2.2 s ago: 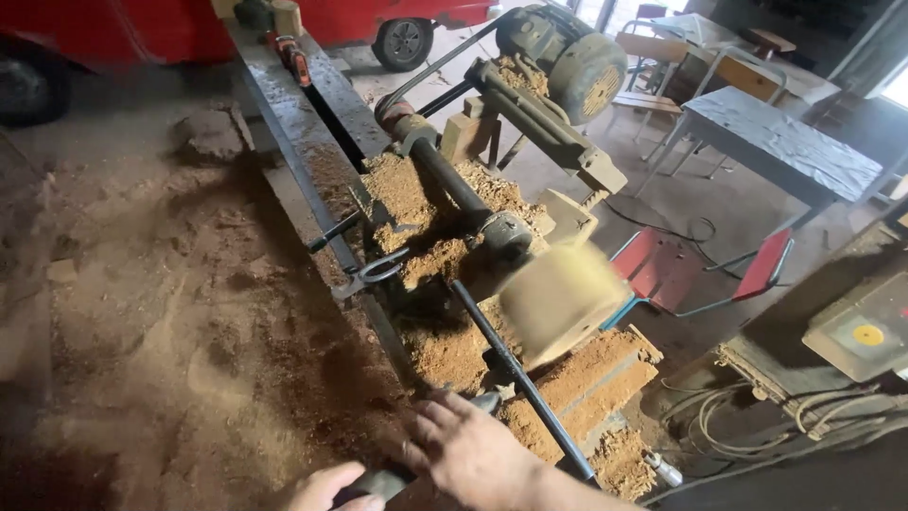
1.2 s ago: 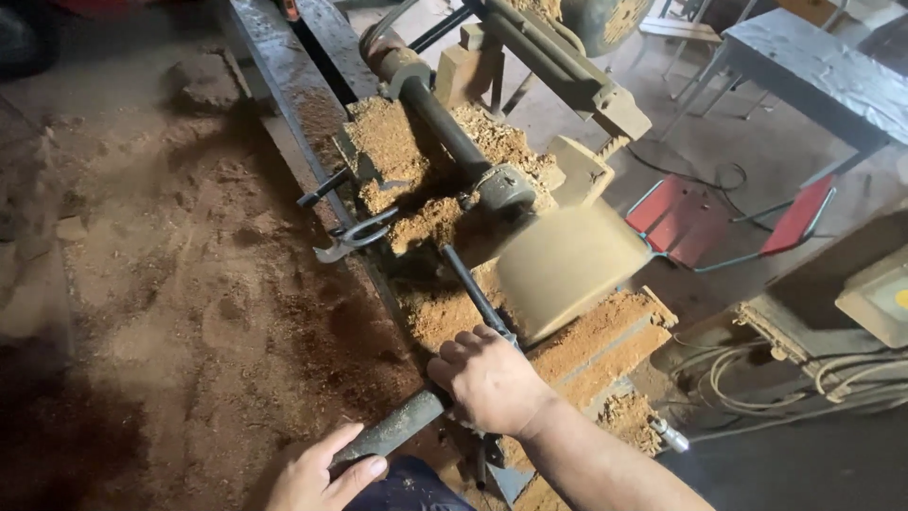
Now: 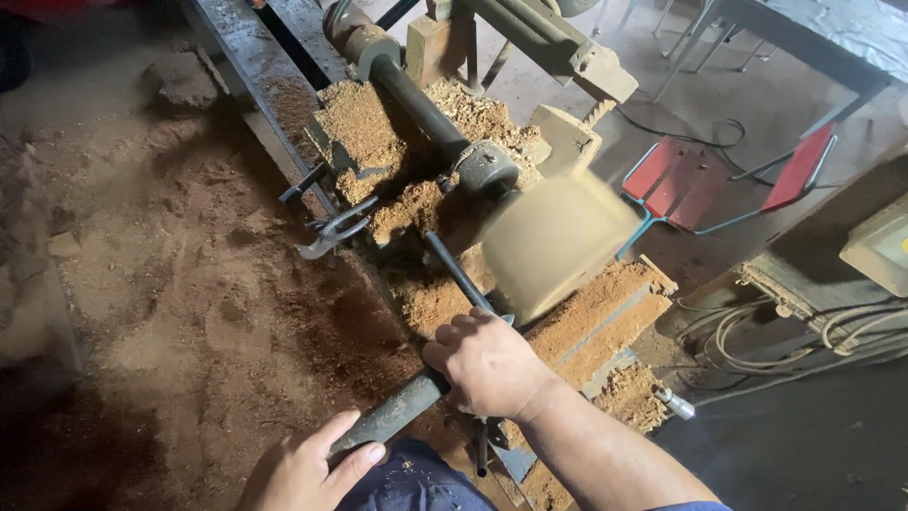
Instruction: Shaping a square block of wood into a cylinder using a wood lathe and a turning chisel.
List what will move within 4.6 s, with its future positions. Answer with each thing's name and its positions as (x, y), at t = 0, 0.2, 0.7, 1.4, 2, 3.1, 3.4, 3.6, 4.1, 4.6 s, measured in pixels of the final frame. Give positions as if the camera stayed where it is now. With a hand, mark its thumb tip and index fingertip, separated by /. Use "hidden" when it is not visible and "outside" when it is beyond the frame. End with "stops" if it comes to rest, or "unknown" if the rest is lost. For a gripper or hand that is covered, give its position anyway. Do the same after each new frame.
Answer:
right hand: (459, 387)/(449, 371) (454, 390)/(449, 374) (455, 390)/(443, 363) (456, 399)/(453, 373) (456, 403)/(474, 382) (467, 365)/(451, 369) (454, 368)/(446, 363) (461, 374)/(453, 371) (461, 376)/(448, 365) (464, 373)/(457, 372)

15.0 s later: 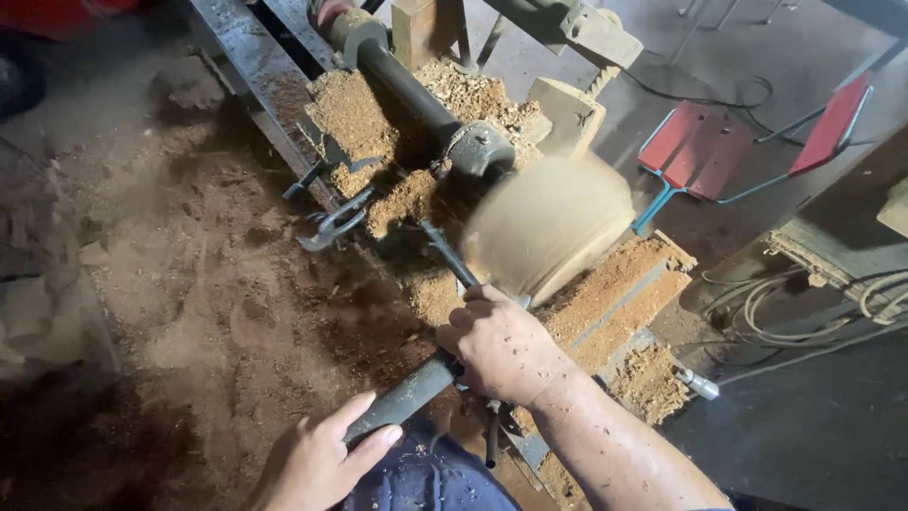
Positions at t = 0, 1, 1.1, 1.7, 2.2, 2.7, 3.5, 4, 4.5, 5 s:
right hand: (471, 363)/(454, 350) (465, 345)/(450, 351) (462, 339)/(450, 346) (455, 336)/(456, 348) (472, 351)/(459, 353) (468, 343)/(456, 348) (473, 343)/(454, 348) (475, 336)/(475, 350) (470, 343)/(466, 351) (467, 339)/(458, 349)

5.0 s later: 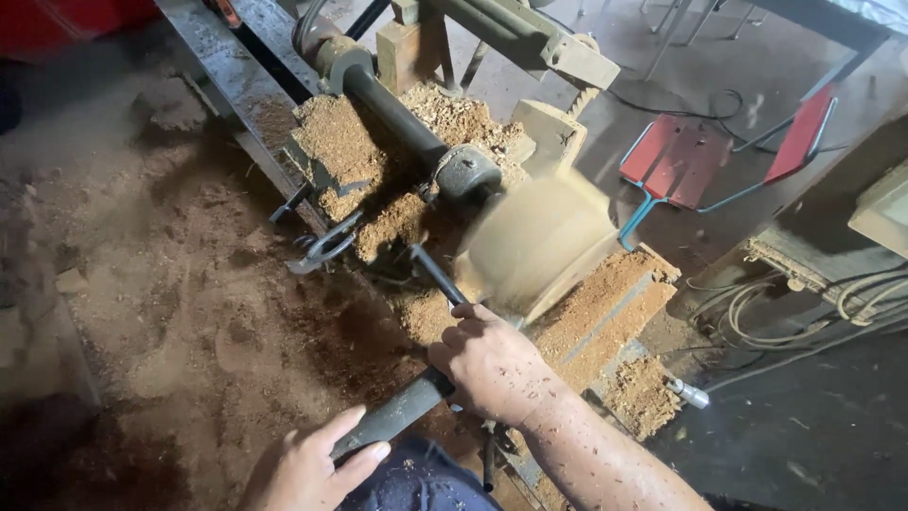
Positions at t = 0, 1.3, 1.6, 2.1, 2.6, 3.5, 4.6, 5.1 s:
turning chisel with dark handle: (427, 387) (409, 393) (411, 389) stops
left hand: (381, 446)/(363, 409) (372, 461)/(352, 427) (374, 458)/(354, 424) (374, 454)/(354, 421) (371, 449)/(354, 418) (377, 450)/(359, 414) (377, 446)/(358, 409) (380, 453)/(362, 417)
right hand: (461, 361)/(451, 371) (455, 375)/(455, 382) (472, 394)/(467, 380) (455, 383)/(462, 380) (444, 358)/(435, 368) (456, 370)/(463, 381) (463, 370)/(474, 386) (446, 355)/(437, 358)

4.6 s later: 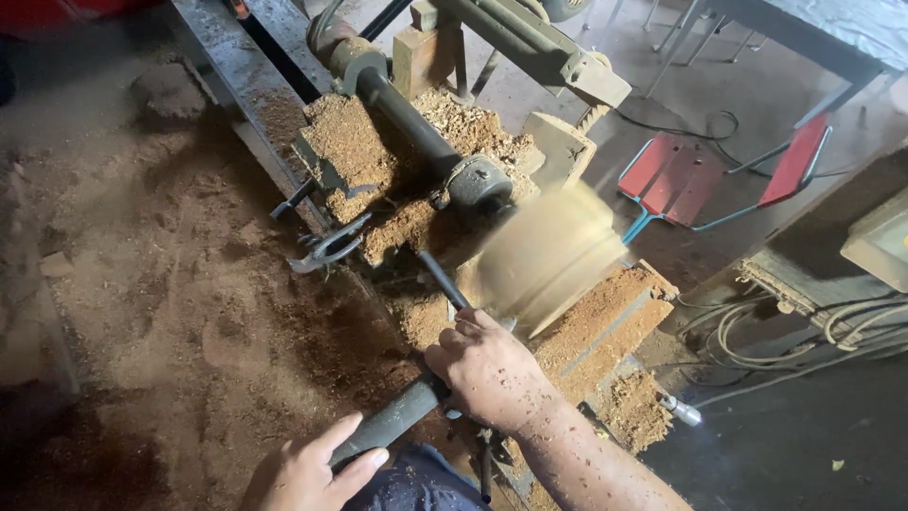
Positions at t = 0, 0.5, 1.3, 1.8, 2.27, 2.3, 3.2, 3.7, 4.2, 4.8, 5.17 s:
left hand: (380, 453)/(360, 414) (382, 460)/(363, 422) (379, 453)/(361, 415) (382, 454)/(364, 416) (385, 454)/(365, 416) (385, 453)/(365, 416) (385, 453)/(363, 414) (376, 478)/(356, 442) (381, 471)/(358, 435) stops
right hand: (469, 379)/(479, 396) (453, 365)/(445, 367) (461, 378)/(471, 389) (470, 373)/(477, 395) (458, 367)/(451, 374) (456, 365)/(447, 373) (458, 366)/(455, 378) (419, 358)/(421, 366) (440, 385)/(416, 375) (445, 363)/(429, 366) (450, 374)/(433, 366)

